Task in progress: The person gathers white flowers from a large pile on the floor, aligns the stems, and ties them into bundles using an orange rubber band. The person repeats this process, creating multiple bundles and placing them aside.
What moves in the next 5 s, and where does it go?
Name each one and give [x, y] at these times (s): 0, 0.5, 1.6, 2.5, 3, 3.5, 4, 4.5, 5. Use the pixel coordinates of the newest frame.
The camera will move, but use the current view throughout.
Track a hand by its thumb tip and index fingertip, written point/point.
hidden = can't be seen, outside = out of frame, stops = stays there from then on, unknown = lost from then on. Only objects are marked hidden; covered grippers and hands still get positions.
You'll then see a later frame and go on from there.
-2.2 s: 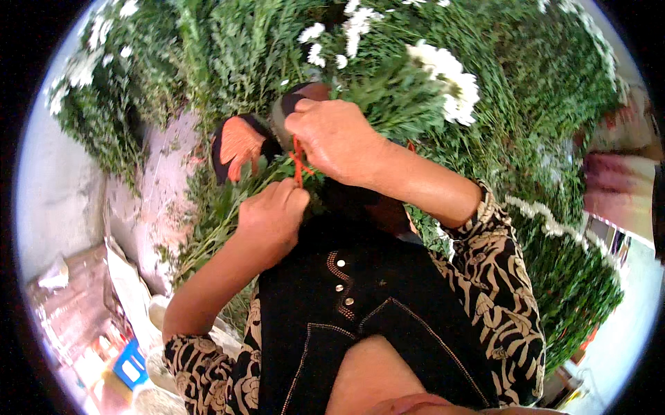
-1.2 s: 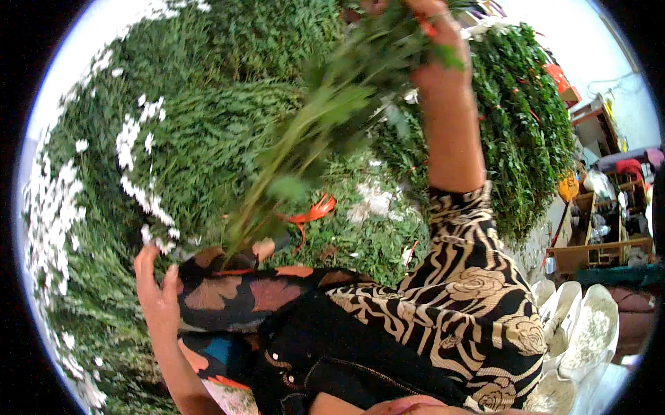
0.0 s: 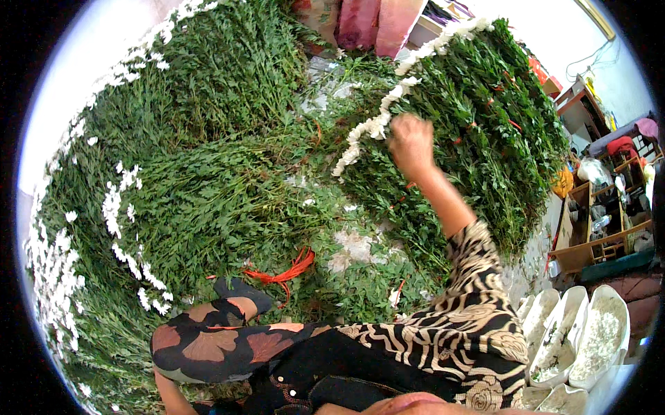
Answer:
untied bunch of white flowers: hidden hidden hidden hidden [191, 307] [190, 314] [185, 316] [191, 331] [186, 323]
left hand: [161, 320]/[162, 320] [206, 328]/[209, 328] [197, 306]/[201, 303] [198, 301]/[203, 298] [197, 301]/[203, 294] [196, 310]/[194, 302] [190, 303]/[194, 296] [187, 319]/[191, 308] [188, 312]/[193, 301]
right hand: [392, 141]/[396, 121] [274, 237]/[269, 232] [178, 180]/[167, 168] [200, 182]/[189, 160] [228, 293]/[204, 274] [200, 271]/[194, 270] [196, 293]/[188, 289] [209, 292]/[204, 282] [211, 275]/[210, 272]

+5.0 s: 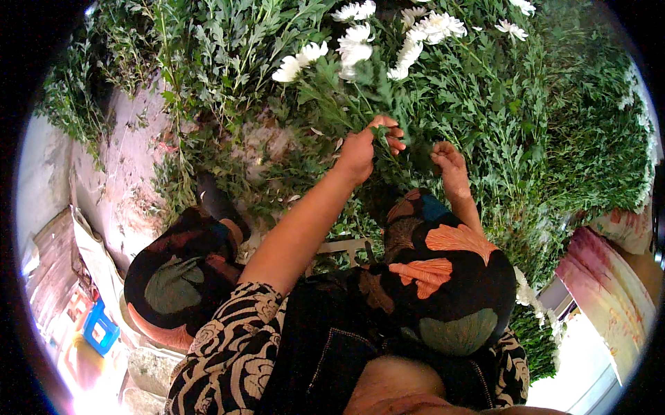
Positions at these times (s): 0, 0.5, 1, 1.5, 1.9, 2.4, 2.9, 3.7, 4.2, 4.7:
untied bunch of white flowers: [348, 106] [336, 117] [348, 106] [329, 123] [338, 116] [349, 107] [352, 97] [351, 97] [332, 113] [330, 113]
left hand: [377, 116]/[394, 125] [362, 119]/[379, 124] [382, 121]/[394, 116] [352, 127]/[367, 130] [366, 123]/[382, 121] [381, 120]/[400, 118] [375, 126]/[387, 125] [358, 114]/[384, 117] [347, 126]/[361, 124] [348, 123]/[361, 125]
right hand: [433, 155]/[434, 149] [404, 161]/[407, 144] [417, 142]/[416, 129] [400, 162]/[406, 151] [418, 158]/[421, 148] [429, 146]/[435, 129] [399, 149]/[403, 115] [406, 150]/[400, 129] [398, 124]/[402, 114] [446, 127]/[450, 109]

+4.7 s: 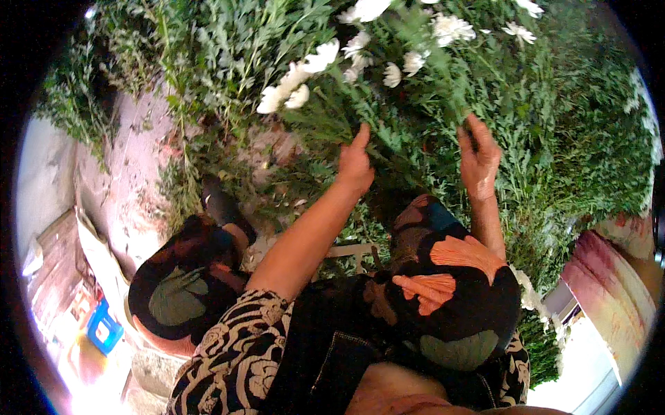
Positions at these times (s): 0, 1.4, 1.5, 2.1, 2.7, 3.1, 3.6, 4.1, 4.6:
untied bunch of white flowers: [338, 116] [349, 104] [353, 103] [359, 115] [361, 112] [370, 113] [360, 115] stops
left hand: [357, 127]/[369, 129] [373, 113]/[391, 116] [374, 112]/[392, 116] [385, 122]/[392, 119] [394, 124]/[409, 119] [400, 134]/[404, 128] [384, 127]/[395, 124] stops
right hand: [455, 132]/[460, 114] [534, 106]/[535, 77] [491, 120]/[488, 92] [415, 150]/[415, 134] [441, 131]/[440, 109] [418, 136]/[413, 108] [403, 134]/[398, 114] [489, 110]/[498, 102] [494, 100]/[502, 94]

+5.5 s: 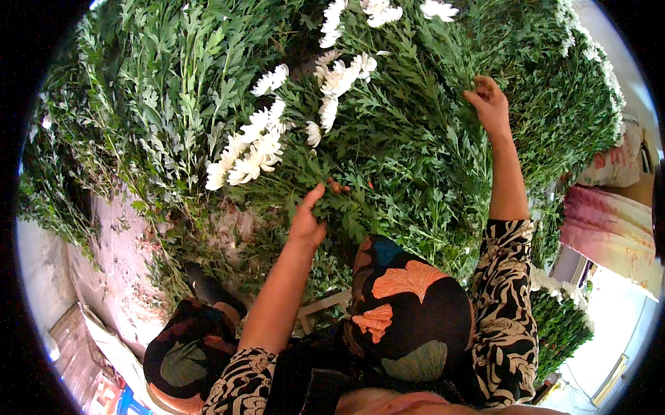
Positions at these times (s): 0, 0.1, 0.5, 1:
single white flower stem: [470, 73] [476, 69] [439, 69] [431, 92]
left hand: [321, 184]/[331, 182] [319, 185]/[330, 182] [324, 184]/[341, 183] [334, 191]/[351, 184]
right hand: [469, 90]/[473, 82] [472, 86]/[479, 72] [438, 92]/[442, 78] [438, 113]/[439, 100]

